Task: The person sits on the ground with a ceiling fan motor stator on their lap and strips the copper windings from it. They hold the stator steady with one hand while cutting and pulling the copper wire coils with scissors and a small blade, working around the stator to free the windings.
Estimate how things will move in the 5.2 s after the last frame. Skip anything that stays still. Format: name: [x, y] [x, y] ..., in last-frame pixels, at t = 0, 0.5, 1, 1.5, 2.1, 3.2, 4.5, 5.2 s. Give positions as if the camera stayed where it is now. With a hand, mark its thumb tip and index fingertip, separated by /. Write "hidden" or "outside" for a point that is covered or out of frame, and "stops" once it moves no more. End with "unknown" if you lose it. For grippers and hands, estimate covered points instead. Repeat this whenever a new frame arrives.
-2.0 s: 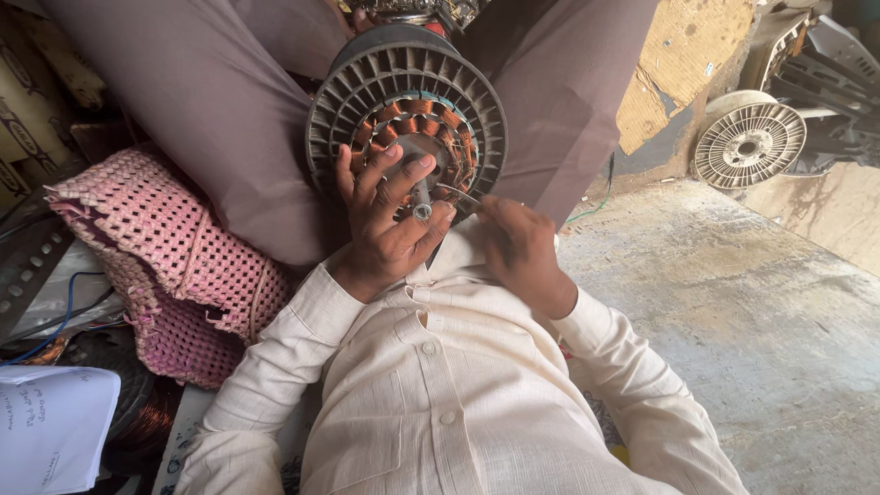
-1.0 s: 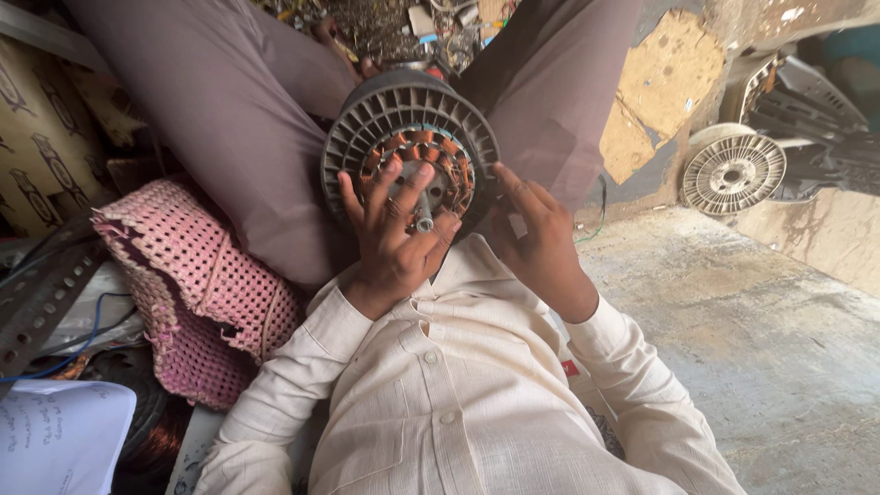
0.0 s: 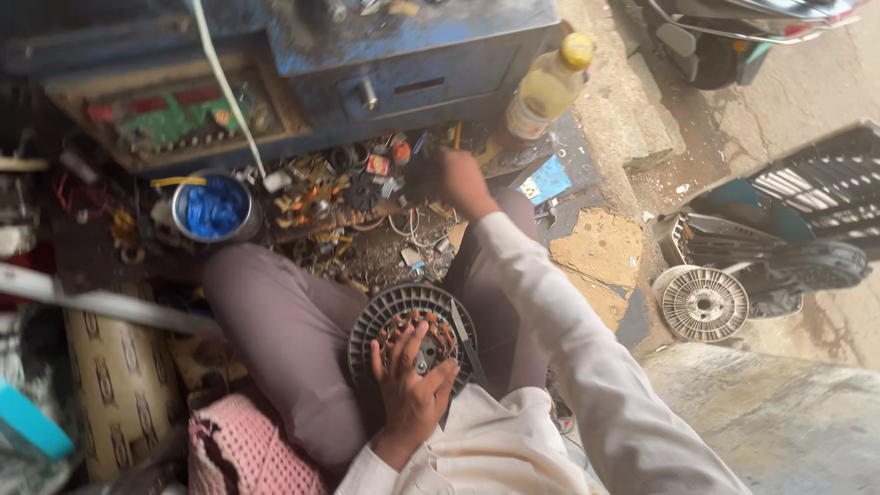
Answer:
fan motor stator with copper windings: [415, 349] [415, 346] [416, 345] [413, 343] [408, 334] [403, 325] [406, 336] [408, 351]
metal scissors: [444, 176] [461, 191] [478, 206] [501, 301] [489, 372] [462, 359] [490, 334] [498, 331]
left hand: [455, 370]/[454, 363] [455, 366]/[452, 356] [453, 367]/[450, 357] [450, 364]/[446, 353] [449, 354]/[444, 350] [444, 349]/[438, 345] [448, 361]/[438, 356] [437, 389]/[432, 380]
right hand: [415, 166]/[419, 148] [428, 151]/[433, 135] [460, 191]/[471, 198] [496, 331]/[499, 318] [503, 423]/[505, 380] [475, 405]/[490, 389] [491, 375]/[511, 358] [498, 368]/[513, 345]

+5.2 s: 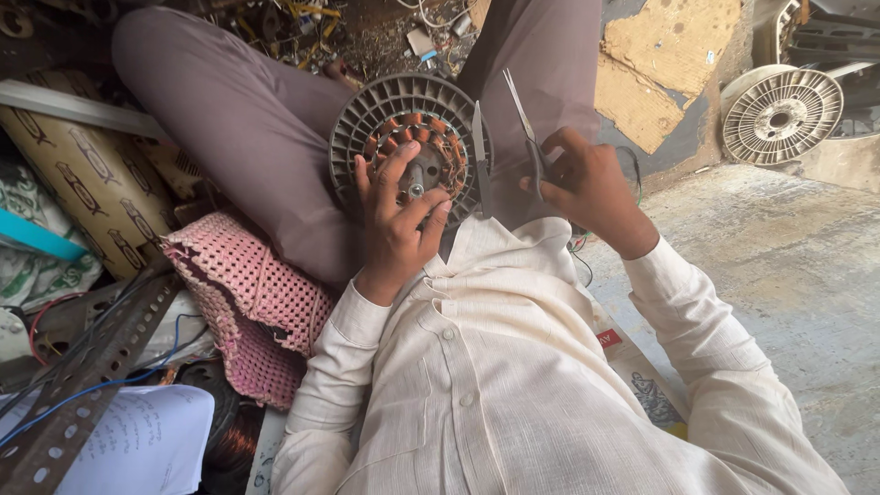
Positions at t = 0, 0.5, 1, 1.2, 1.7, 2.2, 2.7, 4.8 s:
fan motor stator with copper windings: [415, 159] [415, 161] [415, 160] [416, 161] [415, 159] [305, 137] [298, 164] [410, 148]
metal scissors: [531, 138] [527, 144] [528, 146] [528, 143] [535, 136] [551, 125] [579, 136] hidden
left hand: [449, 205]/[444, 195] [448, 202]/[444, 197] [452, 200]/[448, 197] [456, 197]/[452, 196] [425, 204]/[400, 172] [252, 162]/[256, 146] [312, 174]/[305, 168] [458, 210]/[427, 103]
right hand: [525, 184]/[548, 157] [531, 189]/[547, 170] [532, 189]/[549, 167] [532, 189]/[551, 167] [529, 181]/[545, 160] [544, 173]/[553, 148] [569, 153]/[581, 120] unknown

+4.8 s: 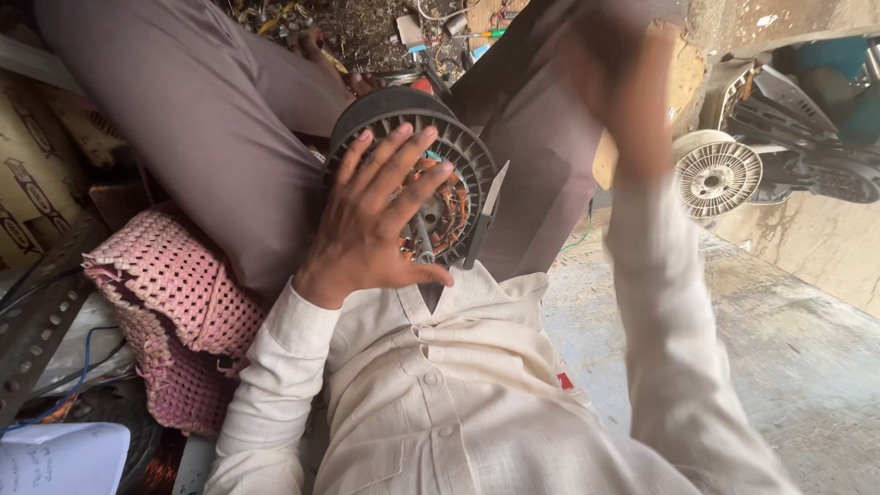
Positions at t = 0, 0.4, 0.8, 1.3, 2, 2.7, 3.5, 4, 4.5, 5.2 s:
small knife with dark handle: [485, 214] [485, 214] [496, 203] [479, 226] [474, 215] [477, 209] [475, 209] [475, 209] [538, 245] [476, 206]
left hand: [456, 280]/[442, 162] [463, 234]/[428, 167] [462, 222]/[411, 164] [456, 215]/[418, 158] [457, 214]/[415, 155] stops

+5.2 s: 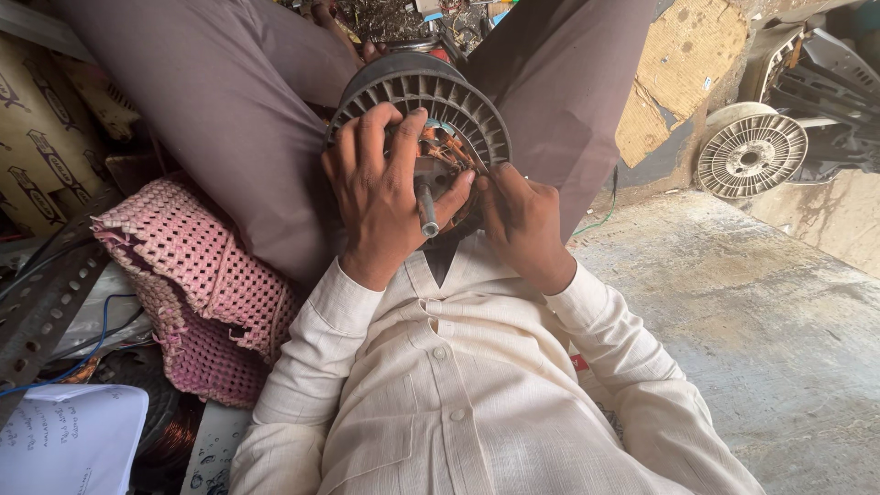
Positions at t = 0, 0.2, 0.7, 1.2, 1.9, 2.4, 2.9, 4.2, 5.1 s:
small knife with dark handle: [485, 169] [485, 168] [484, 170] [485, 171] [508, 185] [490, 178] [488, 175] [491, 180] [492, 182]
right hand: [481, 181]/[488, 184] [480, 183]/[489, 186] [480, 184]/[496, 193] [481, 185]/[494, 195] [512, 197]/[519, 208] [487, 189]/[495, 197] [485, 191]/[492, 193] [490, 185]/[493, 196] [492, 203]/[500, 201]

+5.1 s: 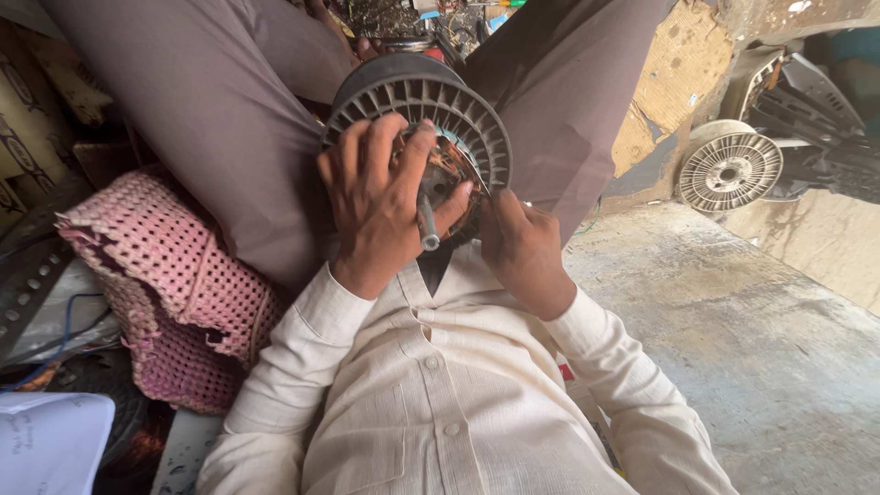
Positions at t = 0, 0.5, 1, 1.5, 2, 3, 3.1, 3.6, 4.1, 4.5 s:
small knife with dark handle: [488, 193] [512, 203] [501, 216] [492, 212] [484, 194] [506, 196] [510, 195] [511, 205] [507, 206] [507, 199]
left hand: [469, 184]/[429, 135] [469, 183]/[428, 128] [469, 185]/[427, 129] [469, 189]/[427, 131] [468, 189]/[426, 129] [461, 209]/[458, 143] [460, 210]/[463, 143] [463, 215]/[468, 148] stops
right hand: [487, 214]/[496, 213] [515, 215]/[518, 229] [504, 225]/[511, 247] [492, 216]/[483, 237] [483, 213]/[491, 208] [503, 201]/[508, 207] [506, 204]/[512, 208] [499, 205]/[518, 229] [497, 205]/[521, 232] [498, 200]/[519, 219]

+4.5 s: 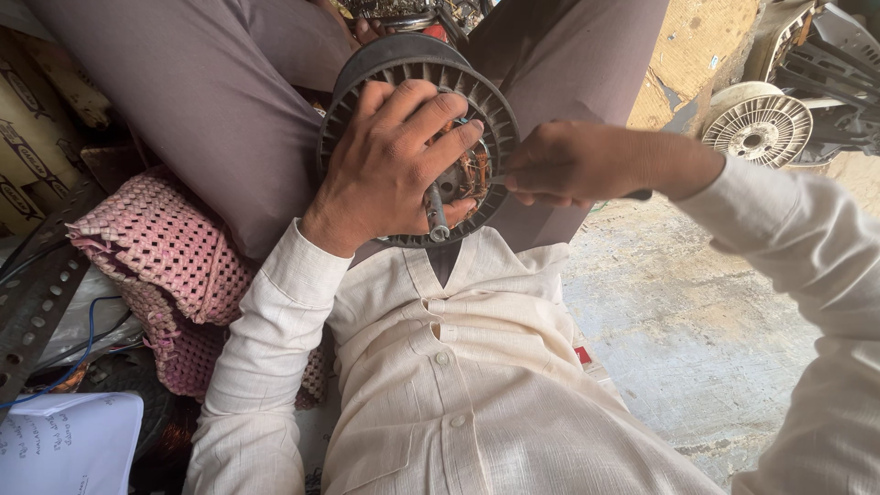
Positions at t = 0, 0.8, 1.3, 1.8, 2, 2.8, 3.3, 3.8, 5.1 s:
small knife with dark handle: [517, 182] [503, 195] [493, 198] [490, 202] [489, 205] [488, 191] [483, 182] [482, 186] [498, 209]
left hand: [471, 204]/[474, 134] [463, 212]/[425, 180] [455, 211]/[457, 207] [453, 211]/[453, 207] [457, 217]/[453, 207] [455, 203]/[451, 195] [455, 199]/[453, 193] [455, 198]/[457, 190] [455, 194]/[455, 185]
right hand: [508, 183]/[531, 201] [508, 198]/[497, 191] [498, 199]/[493, 195] [493, 207]/[498, 202] [502, 210]/[512, 191] [497, 195]/[494, 169] [484, 185]/[486, 181] [472, 181]/[477, 192] [474, 179]/[489, 199]

